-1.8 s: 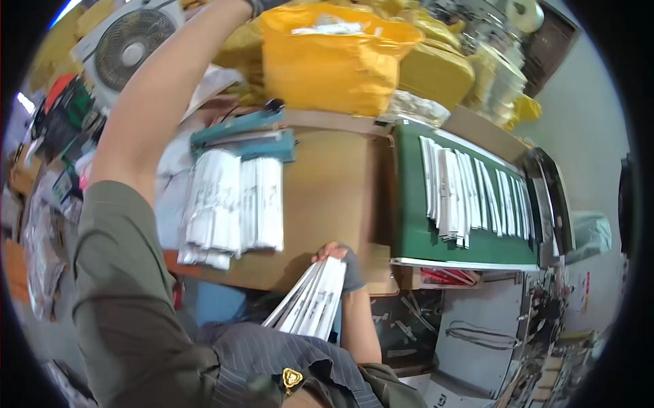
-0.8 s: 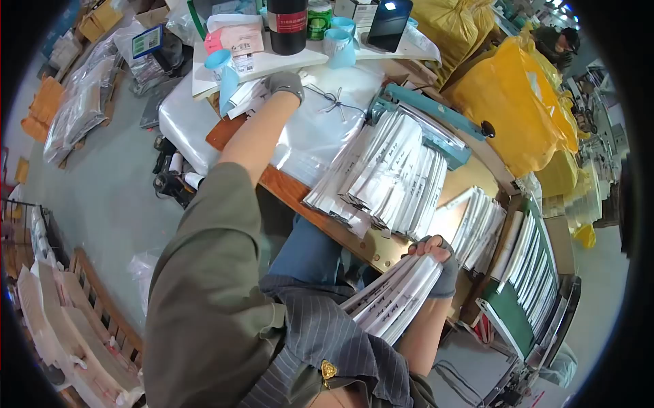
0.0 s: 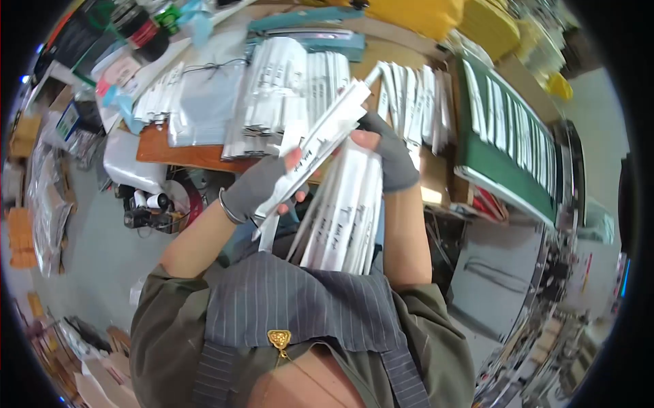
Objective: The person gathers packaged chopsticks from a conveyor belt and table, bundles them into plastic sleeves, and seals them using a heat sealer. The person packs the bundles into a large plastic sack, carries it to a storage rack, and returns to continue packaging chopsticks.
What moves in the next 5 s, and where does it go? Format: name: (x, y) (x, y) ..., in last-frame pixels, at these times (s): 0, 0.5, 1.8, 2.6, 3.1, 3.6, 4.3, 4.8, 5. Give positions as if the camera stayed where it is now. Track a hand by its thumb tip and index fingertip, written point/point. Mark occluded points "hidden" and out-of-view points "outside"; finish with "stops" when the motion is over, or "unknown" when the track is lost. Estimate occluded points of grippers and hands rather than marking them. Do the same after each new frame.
bundle of white wrapped chopsticks: (345, 212) (363, 217) (359, 235) (352, 222) (447, 147) (466, 148) (336, 89) (327, 72) (327, 77)
small handful of wrapped chopsticks: (312, 151) (344, 188) (342, 195) hidden hidden hidden hidden hidden hidden
clear plastic sleeve: hidden (201, 110) (328, 139) (353, 217) (448, 143) (466, 144) (336, 86) (327, 69) (327, 75)
teal heat sealer: (312, 33) (312, 33) (312, 33) (312, 33) (312, 33) (312, 33) (303, 20) (321, 32) (321, 31)
left hand: (293, 143)/(312, 161) (219, 147)/(208, 143) (291, 85)/(300, 106) (354, 260)/(335, 254) (402, 89)/(387, 92) (452, 91)/(446, 91) (333, 61)/(327, 67) (329, 45)/(313, 55) (326, 49)/(315, 56)
right hand: (359, 135)/(342, 105) (392, 147)/(385, 146) (392, 167)/(374, 140) (371, 244)/(376, 236) (506, 139)/(502, 139) (523, 131)/(523, 126) outside (373, 16)/(379, 22) (372, 16)/(378, 21)

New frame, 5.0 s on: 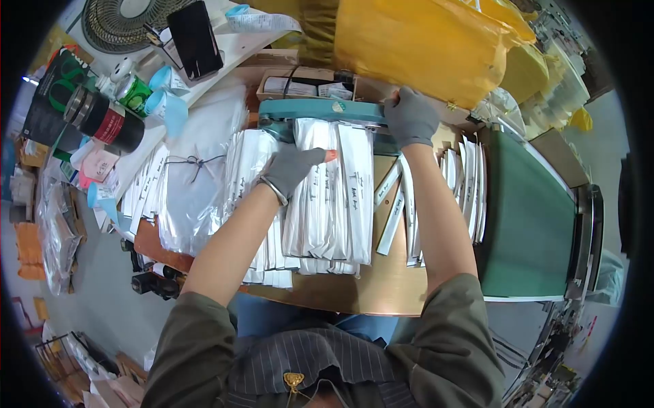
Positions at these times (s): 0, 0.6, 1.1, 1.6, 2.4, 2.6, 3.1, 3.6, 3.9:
bundle of white wrapped chopsticks: (331, 194) (301, 201) stops
clear plastic sleeve: (331, 190) (302, 201) (302, 201) (302, 201) (302, 201) (302, 201) (302, 201) (302, 201) hidden
bundle of white wrapped chopsticks: (460, 189) (438, 216) (429, 234) (400, 333) (327, 353) (323, 345) (351, 362) (390, 241) (388, 219)
clear plastic sleeve: hidden hidden hidden hidden (185, 185) (269, 250) (381, 282) (391, 238) (388, 219)
teal heat sealer: (325, 112) (345, 118) stops
filled plastic sack with green print: (164, 374) (164, 374) (164, 374) (164, 374) (164, 374) (164, 374) (164, 374) (164, 374) (194, 390)
left hand: (329, 156)/(317, 155) (420, 199)/(392, 154) (445, 223)/(434, 206) (418, 359)/(440, 320) (130, 223)/(141, 230) (275, 344)/(281, 341) (380, 406)/(368, 404) (354, 343)/(340, 333) (164, 378)/(151, 387)
right hand: (394, 94)/(401, 99) (453, 168)/(480, 164) (446, 220)/(438, 208) (411, 365)/(468, 291) (305, 350)/(291, 304) (313, 346)/(299, 323) (400, 374)/(382, 347) (416, 287)/(421, 275) (411, 262)/(424, 247)

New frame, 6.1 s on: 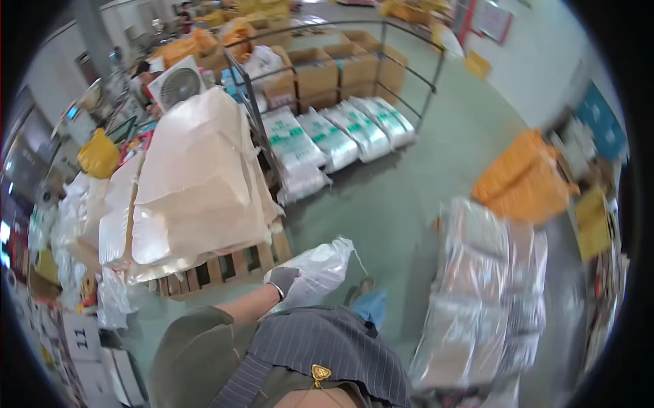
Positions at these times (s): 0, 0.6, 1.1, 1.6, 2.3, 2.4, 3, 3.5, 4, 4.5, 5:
filled plastic sack with green print: (315, 271) (335, 151) (322, 117) (330, 154) hidden hidden hidden hidden hidden hidden hidden
left hand: (295, 276)/(296, 275) (333, 89)/(336, 93) (317, 69)/(313, 74) (326, 139)/(325, 147) (349, 267)/(354, 269) (312, 311)/(317, 311) (317, 404)/(320, 403) outside outside unknown
right hand: (399, 387)/(402, 389) (365, 146)/(378, 124) (336, 97)/(340, 95) (335, 131)/(329, 124) (292, 210)/(290, 213) (272, 236)/(269, 236) (167, 384)/(167, 381) (155, 358)/(153, 353) outside unknown

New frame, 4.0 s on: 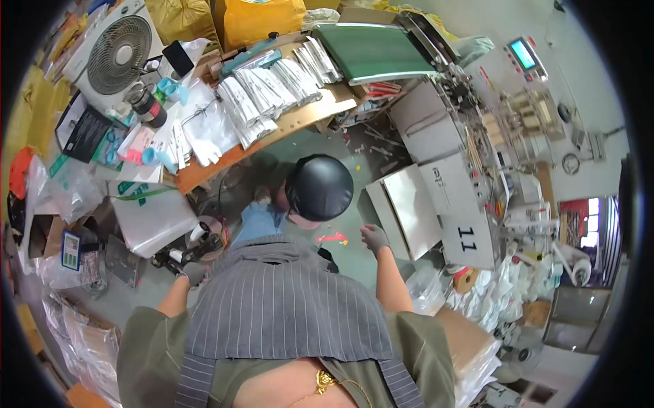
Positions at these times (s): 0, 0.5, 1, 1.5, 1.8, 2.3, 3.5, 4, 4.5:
clear plastic sack with green print: (153, 216) (153, 216) (153, 216) (153, 216) (153, 216) (153, 216) (154, 211) (155, 215) (173, 263)
left hand: (206, 266)/(203, 268) (276, 129)/(280, 131) (314, 114)/(314, 116) (340, 123)/(336, 124) (340, 109)/(334, 108) (288, 185)/(283, 189) (173, 241)/(178, 244) (158, 232)/(159, 234) (226, 311)/(229, 317)
right hand: (358, 230)/(359, 233) (346, 129)/(348, 135) (374, 125)/(380, 124) (471, 162)/(477, 173) (468, 163)/(477, 174) (303, 163)/(294, 160) unknown

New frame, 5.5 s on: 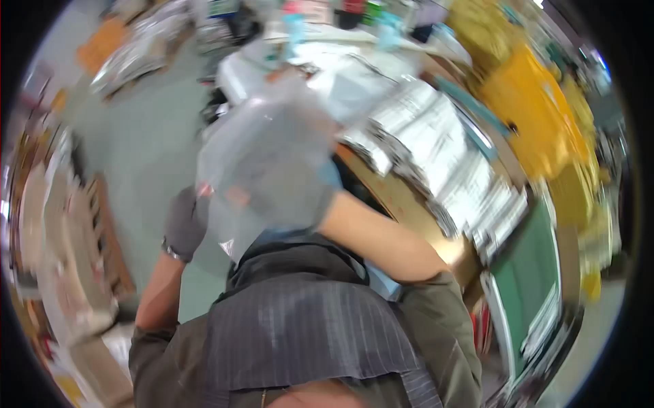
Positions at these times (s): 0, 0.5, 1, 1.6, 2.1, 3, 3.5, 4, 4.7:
clear plastic sack with green print: (264, 158) (145, 130) (183, 206) (209, 189) (234, 190) (290, 159) (235, 164) (273, 174) (273, 174)
left hand: (209, 197)/(208, 199) (67, 187)/(63, 184) (111, 173)/(120, 190) (156, 172)/(162, 189) (188, 164)/(185, 176) (146, 238)/(181, 266) (170, 122)/(170, 118) (222, 101)/(216, 90) (453, 187)/(449, 183)
right hand: (245, 186)/(251, 177) (181, 115)/(176, 84) (324, 131)/(319, 122) (439, 154)/(444, 164) (435, 151)/(433, 153) (276, 215)/(276, 190) (252, 180)/(259, 142) (454, 207)/(473, 199) (450, 204)/(454, 205)

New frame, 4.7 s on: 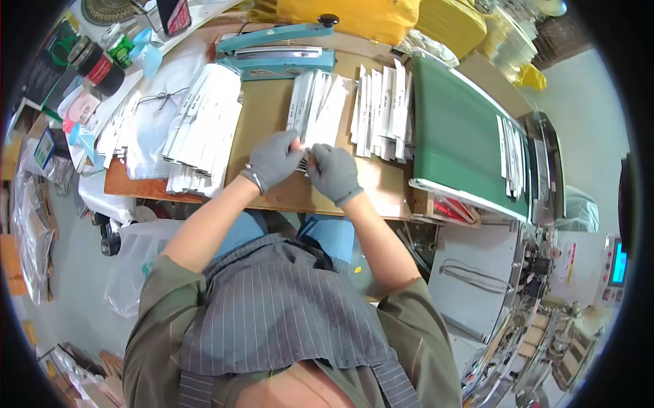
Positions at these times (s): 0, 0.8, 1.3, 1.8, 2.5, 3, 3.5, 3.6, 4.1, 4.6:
bundle of white wrapped chopsticks: (317, 114) (292, 123) (238, 145) (277, 132) (268, 79) (260, 112) (249, 156) stops
clear plastic sleeve: (317, 117) (291, 114) (244, 140) (279, 124) (268, 76) (260, 109) (249, 156) stops
teal heat sealer: (276, 53) (276, 53) (272, 50) (268, 47) (261, 46) stops
sleeved bundle of wrapped chopsticks: (202, 117) (202, 117) (202, 117) (202, 117) (202, 117) (205, 116) (207, 114) (224, 85) (342, 107) (351, 139)
left hand: (300, 146)/(293, 146) (231, 89)/(226, 96) (239, 67)/(257, 68) (279, 107)/(275, 107) (204, 113)/(198, 89) (185, 128)/(181, 124) (167, 96)/(166, 96) (175, 79)/(170, 74) (291, 55)/(285, 64) (326, 95)/(304, 102)
right hand: (312, 161)/(317, 158) (351, 80)/(350, 85) (281, 116)/(302, 85) (329, 20)/(341, 26) (315, 28)/(319, 33) (254, 139)/(266, 111) (213, 83)/(214, 76) (242, 56)/(240, 51) (403, 85)/(401, 87) (422, 139)/(422, 139)

